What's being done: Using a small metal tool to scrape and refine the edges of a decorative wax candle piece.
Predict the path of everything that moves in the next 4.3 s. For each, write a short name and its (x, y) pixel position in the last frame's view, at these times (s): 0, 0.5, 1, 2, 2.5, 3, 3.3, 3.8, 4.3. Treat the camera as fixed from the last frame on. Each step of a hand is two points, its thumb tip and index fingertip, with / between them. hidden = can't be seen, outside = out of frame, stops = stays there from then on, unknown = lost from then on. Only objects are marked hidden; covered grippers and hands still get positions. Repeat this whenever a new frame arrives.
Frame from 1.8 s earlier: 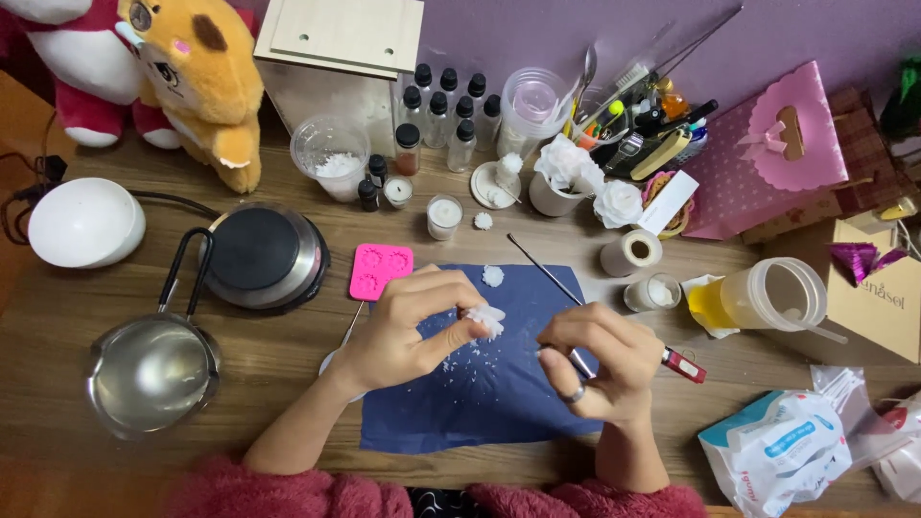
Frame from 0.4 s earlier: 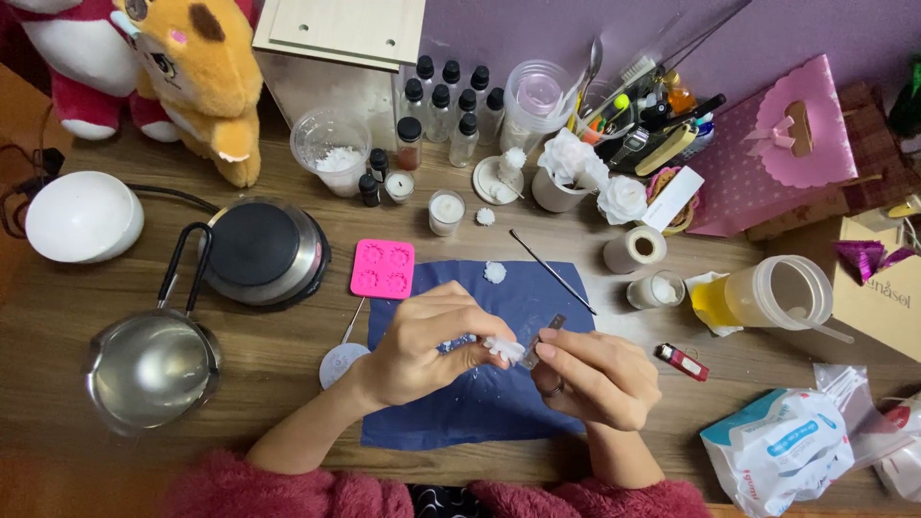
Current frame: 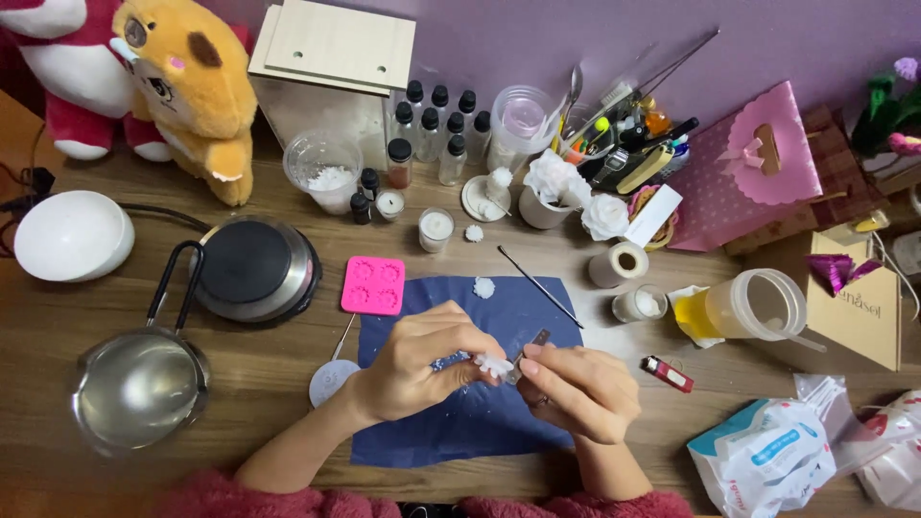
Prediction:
left hand: (492, 377)/(501, 360) (498, 378)/(506, 371) (495, 380)/(504, 373) (500, 380)/(501, 375) (498, 376)/(494, 368) (497, 381)/(496, 379) (496, 384)/(496, 387) (497, 381)/(492, 390) (495, 390)/(490, 392)
right hand: (530, 370)/(526, 363) (525, 368)/(531, 367) (530, 366)/(530, 370) (530, 362)/(524, 366) (529, 356)/(521, 359) (535, 356)/(517, 361) (536, 356)/(516, 363) (531, 362)/(511, 364) (517, 372)/(508, 368)

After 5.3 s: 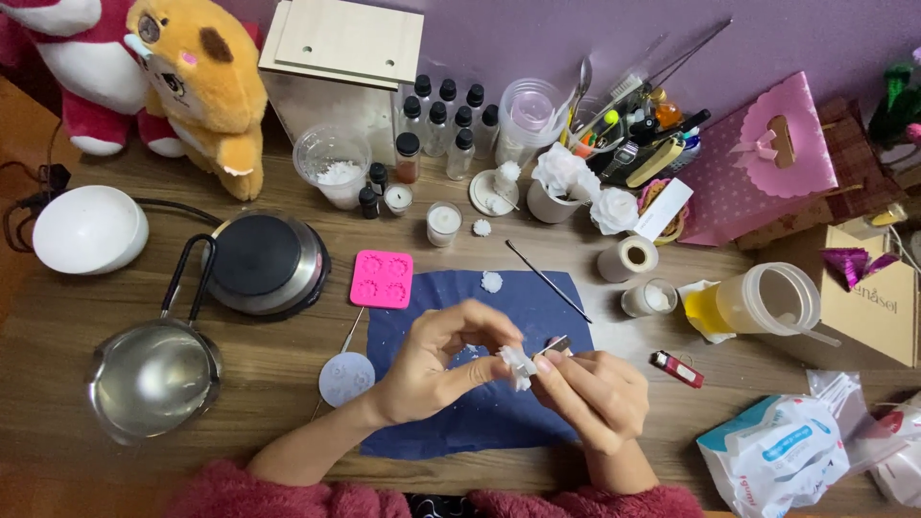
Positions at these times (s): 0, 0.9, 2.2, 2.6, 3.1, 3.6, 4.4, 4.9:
white wax flower: (517, 366) (518, 387) (511, 389) (510, 401) (515, 387) (521, 346) (516, 350) (462, 307)
small metal blade: (548, 350) (539, 359) (529, 354) (531, 356) (530, 348) (549, 329) (528, 331) (554, 353)
left hand: (512, 369)/(515, 339) (512, 384)/(515, 375) (506, 383)/(511, 374) (506, 395)/(512, 386) (512, 381)/(518, 373) (516, 347)/(523, 326) (505, 346)/(514, 335) (463, 302)/(473, 281)
right hand: (536, 368)/(545, 360) (532, 389)/(538, 376) (520, 383)/(527, 370) (523, 390)/(527, 377) (527, 378)/(531, 362) (557, 338)/(535, 341) (532, 342)/(527, 342) (561, 358)/(563, 358)

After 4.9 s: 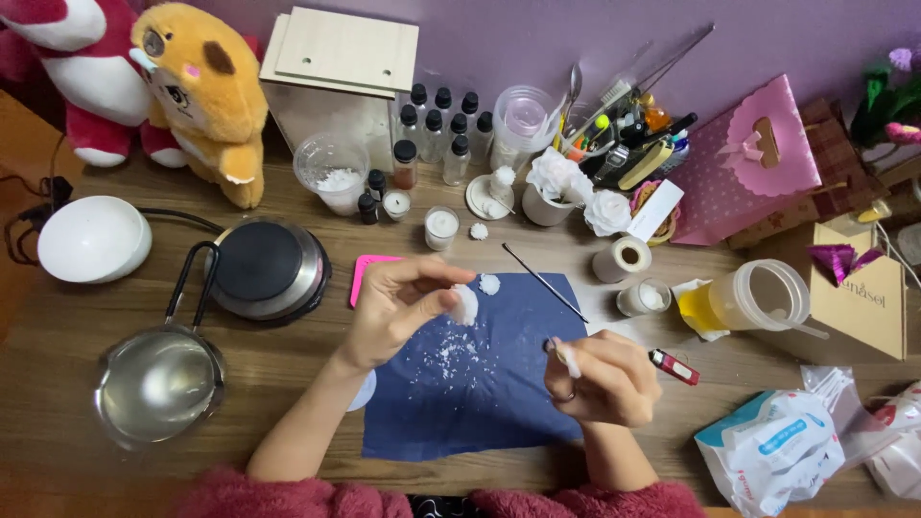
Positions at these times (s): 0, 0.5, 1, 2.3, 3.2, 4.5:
white wax flower: (462, 304) (467, 301) (469, 312) (483, 331) (494, 340) (508, 336)
small metal blade: (551, 347) (563, 359) (522, 332) (523, 346) (526, 352) (562, 346)
left hand: (462, 298)/(472, 279) (462, 296)/(472, 286) (464, 305)/(480, 288) (494, 368)/(490, 299) (502, 373)/(501, 316) (510, 360)/(519, 315)
right hand: (558, 351)/(560, 351) (538, 332)/(550, 321) (526, 322)/(523, 326) (516, 342)/(523, 341) (519, 339)/(521, 342) (512, 334)/(512, 340)

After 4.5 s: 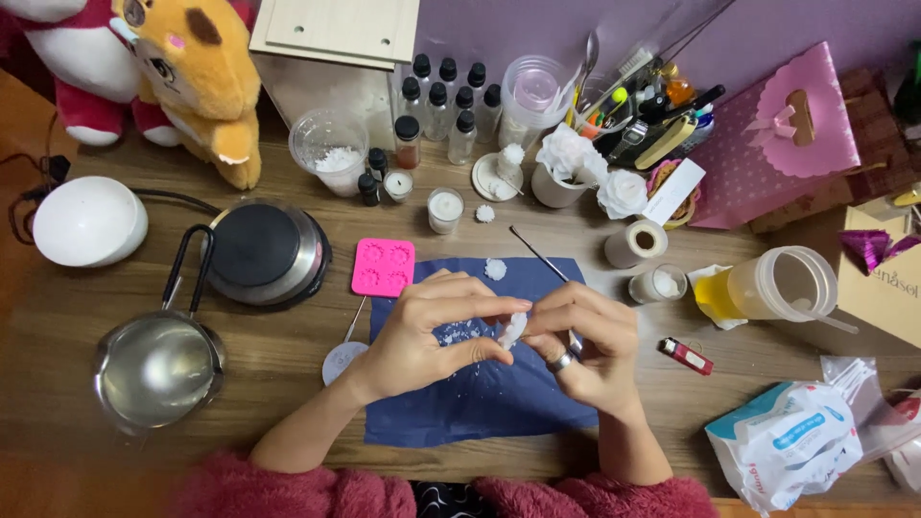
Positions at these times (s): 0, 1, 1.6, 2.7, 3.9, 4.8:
white wax flower: (512, 329) (511, 325) (513, 327) (489, 288) (500, 315) (500, 333)
small metal blade: (570, 341) (562, 335) (564, 341) hidden (533, 307) (543, 325)
left hand: (514, 354)/(524, 307) (520, 349)/(522, 304) (518, 346)/(526, 303) (491, 301)/(499, 270) (512, 331)/(511, 297) (511, 342)/(511, 309)
right hand: (516, 327)/(516, 334) (527, 322)/(522, 326) (522, 324)/(521, 331) (537, 303)/(536, 308) (532, 321)/(530, 322) (527, 351)/(525, 344)

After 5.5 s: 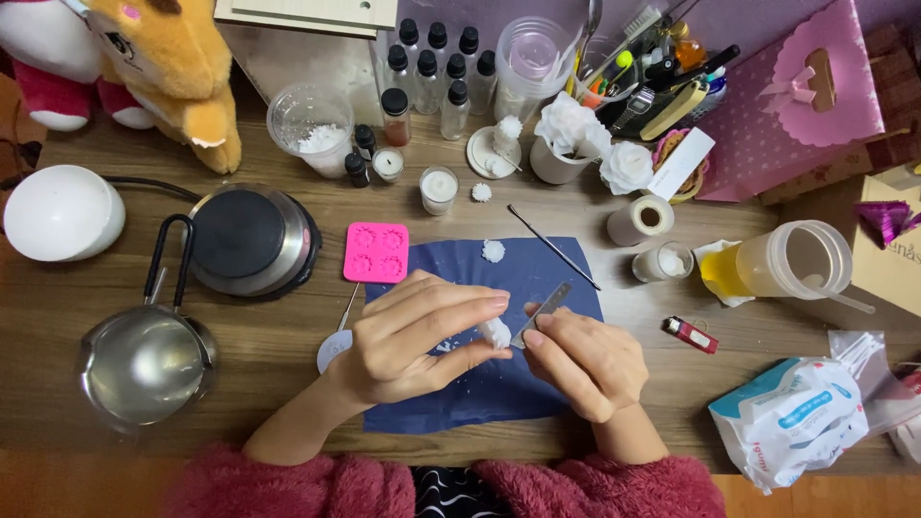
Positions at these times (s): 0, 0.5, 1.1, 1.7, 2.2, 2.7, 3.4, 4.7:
small metal blade: (541, 315) (541, 317) (544, 319) (544, 320) (522, 328) (529, 326) (534, 333) (536, 318)
left hand: (509, 341)/(508, 307) (509, 344)/(507, 307) (514, 345)/(494, 304) (514, 356)/(501, 314) (501, 330)/(511, 291) (509, 346)/(515, 304) (512, 354)/(519, 315) (500, 321)/(505, 295)
right hand: (529, 339)/(523, 335) (530, 342)/(525, 335) (532, 342)/(534, 336) (534, 347)/(536, 338) (525, 320)/(522, 324) (523, 317)/(522, 324) (529, 303)/(526, 335) (542, 298)/(530, 312)

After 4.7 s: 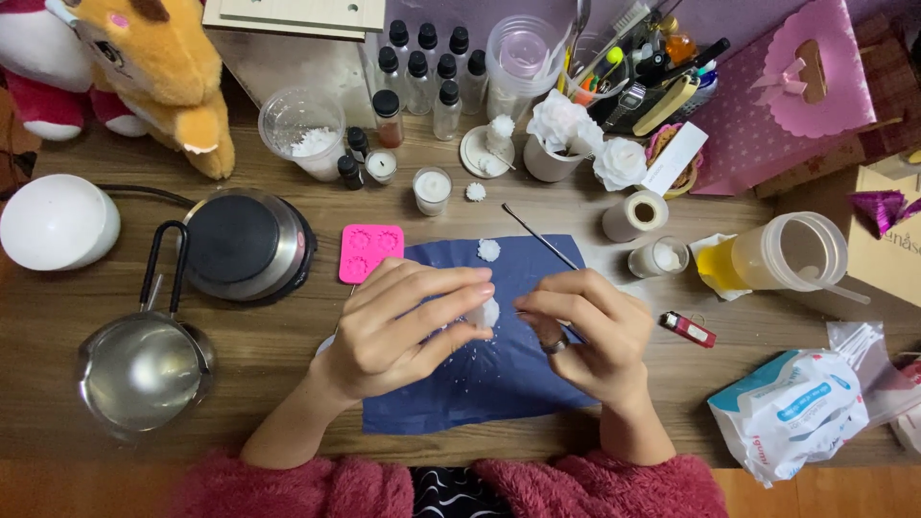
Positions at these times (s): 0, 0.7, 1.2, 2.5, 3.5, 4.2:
white wax flower: (485, 312) (493, 340) (493, 342) (497, 347) (499, 349) (506, 348)
small metal blade: (527, 315) (540, 327) (535, 332) (529, 337) (528, 324) (535, 320)
left hand: (490, 319)/(493, 293) (513, 363)/(488, 313) (511, 365)/(487, 318) (509, 362)/(494, 329) (511, 364)/(496, 328) (515, 365)/(499, 330)
right hand: (532, 295)/(521, 309) (530, 353)/(536, 339) (524, 357)/(531, 347) (526, 364)/(528, 348) (520, 351)/(525, 343) (527, 357)/(532, 345)

